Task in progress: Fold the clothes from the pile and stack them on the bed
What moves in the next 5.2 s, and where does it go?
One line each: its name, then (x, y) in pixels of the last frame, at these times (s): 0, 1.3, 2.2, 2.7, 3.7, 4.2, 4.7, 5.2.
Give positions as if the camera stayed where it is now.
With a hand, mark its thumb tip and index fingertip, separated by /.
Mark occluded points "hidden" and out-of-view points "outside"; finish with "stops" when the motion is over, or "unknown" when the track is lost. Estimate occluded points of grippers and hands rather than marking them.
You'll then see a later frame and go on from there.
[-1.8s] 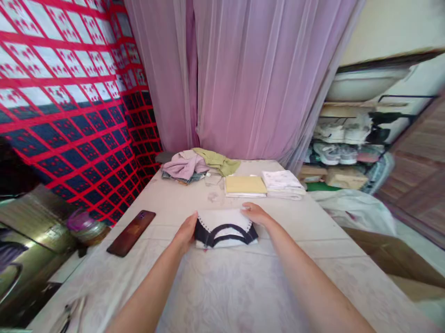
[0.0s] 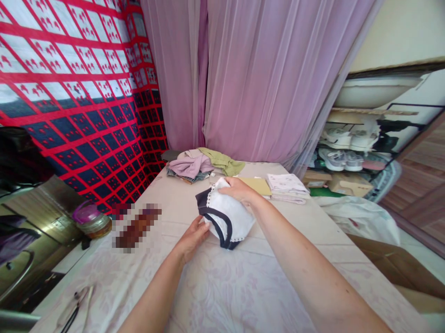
white shirt with navy collar: (227, 215) (238, 233) (241, 234) (240, 235) (239, 234) (235, 233) (238, 232) (239, 235)
left hand: (210, 221)/(208, 214) (212, 224)/(207, 218) (215, 231)/(213, 228) (213, 232)/(210, 235) (227, 232)/(224, 217) (211, 229)/(209, 220) (214, 239)/(212, 243) (212, 242)/(210, 235)
right hand: (219, 192)/(218, 189) (266, 231)/(267, 224) (262, 229)/(262, 220) (260, 231)/(263, 221) (251, 232)/(249, 219) (260, 231)/(257, 222) (263, 236)/(267, 235) (265, 237)/(271, 228)

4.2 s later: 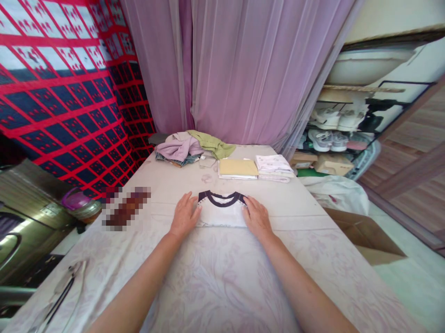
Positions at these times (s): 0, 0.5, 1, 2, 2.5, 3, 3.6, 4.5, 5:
white shirt with navy collar: (222, 210) (225, 209) (226, 212) (224, 212) (227, 211) (227, 208) (237, 174) (239, 160) (240, 160)
left hand: (199, 207)/(198, 200) (201, 216)/(199, 219) (199, 218)/(198, 213) (204, 209)/(201, 199) (200, 211)/(197, 211) (207, 202)/(204, 202) (218, 172)/(214, 169) unknown
right hand: (244, 207)/(243, 200) (247, 211)/(251, 211) (248, 212)/(255, 204) (241, 212)/(237, 203) (247, 217)/(249, 214) (248, 209)/(250, 213) (257, 179)/(253, 179) (257, 170)/(259, 169) (257, 171)/(257, 172)

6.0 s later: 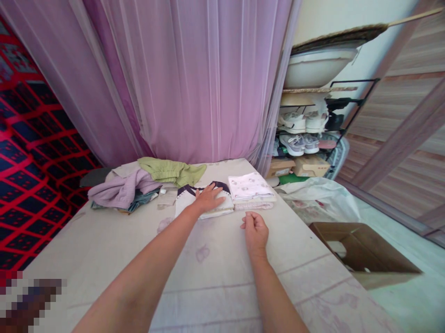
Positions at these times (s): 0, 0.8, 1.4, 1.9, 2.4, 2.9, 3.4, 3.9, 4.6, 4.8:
lilac ribbed pants: (122, 189) (122, 189) (122, 189) (122, 189) (122, 189) (122, 189) (122, 189) (131, 196) (143, 224) (136, 231)
left hand: (224, 198)/(221, 188) (210, 199)/(204, 186) (209, 215)/(209, 197) (182, 218)/(178, 205) (181, 217)/(181, 216) (164, 214)/(166, 209) (137, 214)/(133, 202) (140, 217)/(141, 209) (131, 247)/(134, 248) (116, 258)/(123, 249)
right hand: (247, 211)/(245, 215) (242, 212)/(240, 216) (242, 212)/(240, 215) (241, 213)/(239, 216) (236, 216)/(234, 214) stops

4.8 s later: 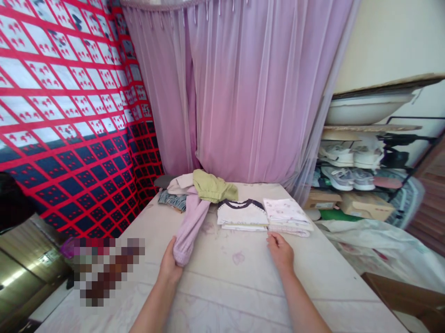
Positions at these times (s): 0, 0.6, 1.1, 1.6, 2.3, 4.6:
lilac ribbed pants: (191, 225) (195, 189) (191, 193) (207, 232) (235, 259) (245, 274)
light green garment: (214, 188) (222, 185) (221, 195) (197, 170) stops
left hand: (180, 239)/(184, 234) (186, 176)/(190, 174) (179, 170)/(184, 168) (196, 236)/(198, 237) (229, 230)/(229, 226) (198, 241)/(190, 231)
right hand: (270, 236)/(267, 234) (265, 257)/(261, 254) (264, 262)/(258, 257) (245, 261)/(245, 246) (248, 287)/(259, 294) (304, 266)/(306, 260)

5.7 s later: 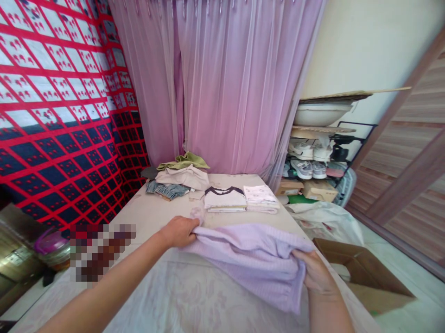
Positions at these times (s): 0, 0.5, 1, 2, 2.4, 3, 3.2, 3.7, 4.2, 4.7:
lilac ribbed pants: (254, 257) (234, 259) (230, 261) (230, 261) (230, 261) (230, 261) (230, 261) (234, 258) (228, 244) (226, 238)
left hand: (195, 235)/(197, 232) (205, 208)/(202, 212) (209, 195)/(207, 197) (243, 203)/(241, 195) (237, 195)/(235, 191) (226, 204)/(223, 196) (203, 227)/(204, 223) (184, 250)/(183, 253) (180, 219)/(186, 210) (178, 247)/(175, 256)
right hand: (285, 248)/(280, 239) (264, 229)/(261, 222) (249, 226)/(245, 225) (250, 227)/(245, 226) (250, 227)/(245, 225) (250, 227)/(245, 226) (250, 227)/(245, 226) (272, 232)/(280, 225) (271, 222)/(277, 219) (275, 238)/(281, 231)

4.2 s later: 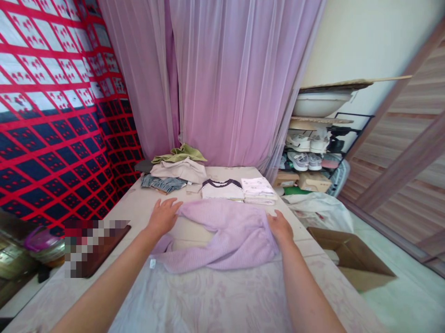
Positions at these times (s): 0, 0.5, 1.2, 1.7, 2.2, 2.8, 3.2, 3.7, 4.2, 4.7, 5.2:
lilac ribbed pants: (226, 236) (225, 230) (226, 236) (226, 240) (228, 227) (227, 228) (224, 225) (220, 228) stops
left hand: (177, 213)/(183, 204) (176, 241)/(173, 250) (161, 211)/(154, 212) (161, 208)/(157, 209) (163, 188)/(158, 185) (166, 250)/(162, 252) (163, 233)/(159, 234) (176, 259)/(176, 255) (173, 262)/(175, 266) (170, 267)/(167, 276) (146, 249)/(142, 243)
right hand: (269, 213)/(274, 209) (272, 228)/(278, 221) (273, 224)/(277, 221) (259, 213)/(261, 213) (262, 198)/(267, 194) (266, 231)/(273, 235) (272, 229)/(277, 224) (221, 212)/(219, 211) (216, 207)/(215, 207) (220, 230)/(219, 222) (216, 232)/(217, 221)

